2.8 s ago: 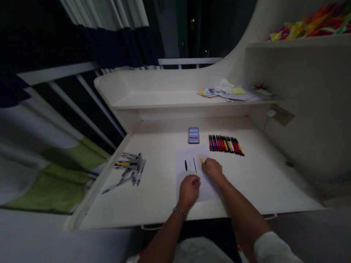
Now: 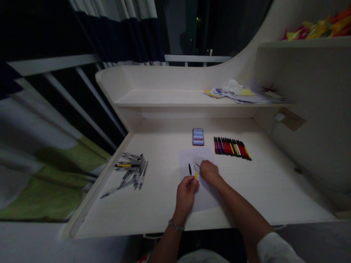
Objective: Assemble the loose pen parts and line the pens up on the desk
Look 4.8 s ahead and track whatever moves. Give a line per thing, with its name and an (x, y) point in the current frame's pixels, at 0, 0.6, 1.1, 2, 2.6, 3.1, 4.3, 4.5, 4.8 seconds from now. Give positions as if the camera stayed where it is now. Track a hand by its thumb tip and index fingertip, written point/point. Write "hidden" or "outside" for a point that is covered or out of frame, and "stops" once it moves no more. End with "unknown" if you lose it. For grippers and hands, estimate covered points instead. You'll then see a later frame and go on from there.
thin ink refill: (197, 165) (205, 161) (203, 167) (197, 173) (201, 171) stops
black pen tip section: (190, 169) (190, 169) (190, 169) (190, 169) (190, 169) (190, 169) (203, 157) stops
small pen spring: (195, 167) (195, 167) (195, 167) (196, 166) (203, 164) (201, 168) hidden hidden hidden
right hand: (204, 170)/(202, 167) (205, 159)/(205, 159) (201, 169)/(202, 172) (197, 166)/(198, 167) (204, 158)/(203, 157) (201, 164)/(200, 165) (204, 155)/(205, 154) stops

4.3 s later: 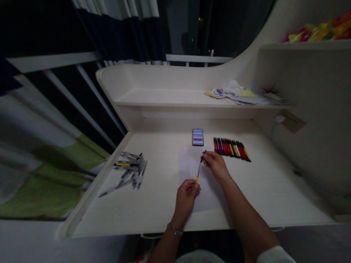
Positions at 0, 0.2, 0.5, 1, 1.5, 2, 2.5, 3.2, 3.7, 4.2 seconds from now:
yellow pen barrel: (197, 181) (197, 181) (198, 182) (198, 180) (200, 189) (200, 187) (202, 190) (201, 192) stops
black pen tip section: (202, 158) (202, 159) (203, 159) (199, 168) (201, 169) (202, 167) (202, 170) (202, 171) stops
left hand: (199, 184)/(197, 184) (199, 185)/(197, 184) (199, 185)/(198, 184) (199, 184)/(198, 183) (202, 182)/(203, 184) (205, 183)/(201, 179) (207, 185)/(205, 183) stops
right hand: (203, 155)/(204, 155) (203, 156)/(203, 156) (204, 156)/(204, 155) (199, 165)/(199, 164) (201, 169)/(200, 169) (199, 169)/(201, 172) (204, 164)/(200, 166) (203, 168)/(199, 171) stops

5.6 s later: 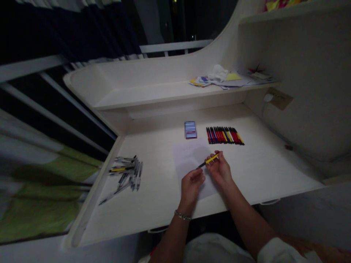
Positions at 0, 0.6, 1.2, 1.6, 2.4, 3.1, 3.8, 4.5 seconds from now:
yellow pen barrel: (212, 159) (221, 155) (217, 155) (207, 147) (197, 148) (200, 146) (215, 150) (205, 166)
black pen tip section: (201, 166) (212, 170) (210, 164) (195, 147) (190, 150) (190, 150) (206, 165) (219, 169)
left hand: (205, 176)/(202, 170) (199, 179)/(197, 175) (192, 170)/(193, 166) (190, 171)/(192, 166) (190, 171)/(192, 166) (190, 171)/(192, 166) (191, 172)/(192, 167) (195, 163)/(193, 162)
right hand: (220, 152)/(216, 154) (225, 146)/(220, 151) (219, 142)/(216, 148) (204, 142)/(203, 147) (189, 150)/(190, 151) (191, 146)/(191, 150) (218, 143)/(214, 151) (216, 167)/(213, 166)

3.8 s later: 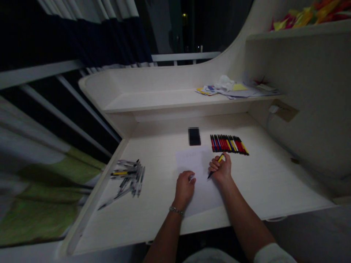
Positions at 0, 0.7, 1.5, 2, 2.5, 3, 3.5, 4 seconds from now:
yellow pen barrel: (220, 159) (210, 175) (252, 148) (245, 149) stops
black pen tip section: (211, 174) (224, 180) (248, 140) (241, 140) stops
left hand: (194, 180)/(195, 175) (199, 172)/(198, 170) (212, 176)/(210, 172) (207, 180)/(205, 176) (202, 182)/(201, 178) (171, 184)/(170, 180) (118, 189)/(121, 183) (122, 176)/(126, 174)
right hand: (224, 152)/(219, 160) (221, 177)/(218, 176) (256, 154)/(254, 153) (250, 152)/(248, 153) (203, 142)/(200, 137) (199, 139)/(197, 135) (220, 171)/(217, 167) (220, 172)/(218, 169)

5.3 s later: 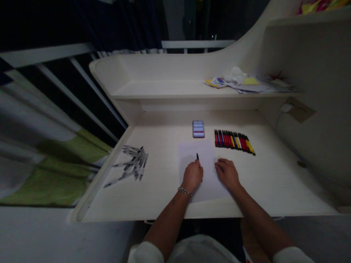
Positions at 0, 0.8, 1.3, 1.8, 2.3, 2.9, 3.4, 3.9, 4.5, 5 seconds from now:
yellow pen barrel: hidden (201, 174) (197, 177) (200, 182) (201, 183) (201, 185) (201, 185) (199, 184) (197, 191) (191, 191)
black pen tip section: (197, 156) (199, 157) (197, 159) (200, 165) (200, 164) (200, 164) (200, 163) (199, 165) (200, 153) (192, 160)
thin ink refill: hidden hidden hidden hidden hidden hidden hidden hidden (198, 168) (190, 170)
left hand: (200, 167)/(201, 167) (195, 172)/(196, 175) (199, 168)/(200, 171) (203, 170)/(204, 175) (204, 172)/(204, 174) (204, 172)/(204, 173) (204, 173)/(202, 171) (203, 173)/(201, 170) (201, 178)/(200, 175) (194, 178)/(194, 175)
right hand: (217, 166)/(215, 164) (194, 158)/(201, 157) (197, 157)/(196, 162) (199, 157)/(197, 163) (200, 159)/(197, 162) (199, 159)/(198, 162) (198, 161)/(199, 162) (197, 160)/(198, 161) (201, 148)/(200, 150) (192, 160)/(193, 162)

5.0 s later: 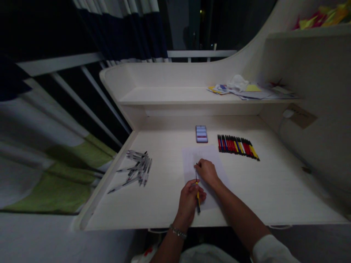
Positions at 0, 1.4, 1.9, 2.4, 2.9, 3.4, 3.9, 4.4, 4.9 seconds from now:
yellow pen barrel: (198, 197) (206, 198) (203, 195) (205, 189) (207, 190) (207, 193) (206, 185) (214, 166) (211, 168)
thin ink refill: (196, 175) (209, 166) (204, 163) (207, 167) stops
left hand: (201, 184)/(199, 181) (209, 184)/(208, 182) (205, 182)/(203, 181) (206, 177)/(208, 182) (210, 178)/(210, 183) (208, 179)/(208, 181) (206, 173)/(205, 172) (209, 188)/(209, 184) (204, 195)/(208, 191)
right hand: (197, 165)/(198, 167) (207, 166)/(205, 170) (203, 167)/(204, 167) (206, 173)/(203, 178) (207, 177)/(205, 175) (209, 165)/(208, 166) (209, 175)/(209, 177) (216, 168)/(214, 168) (216, 170)/(214, 171)

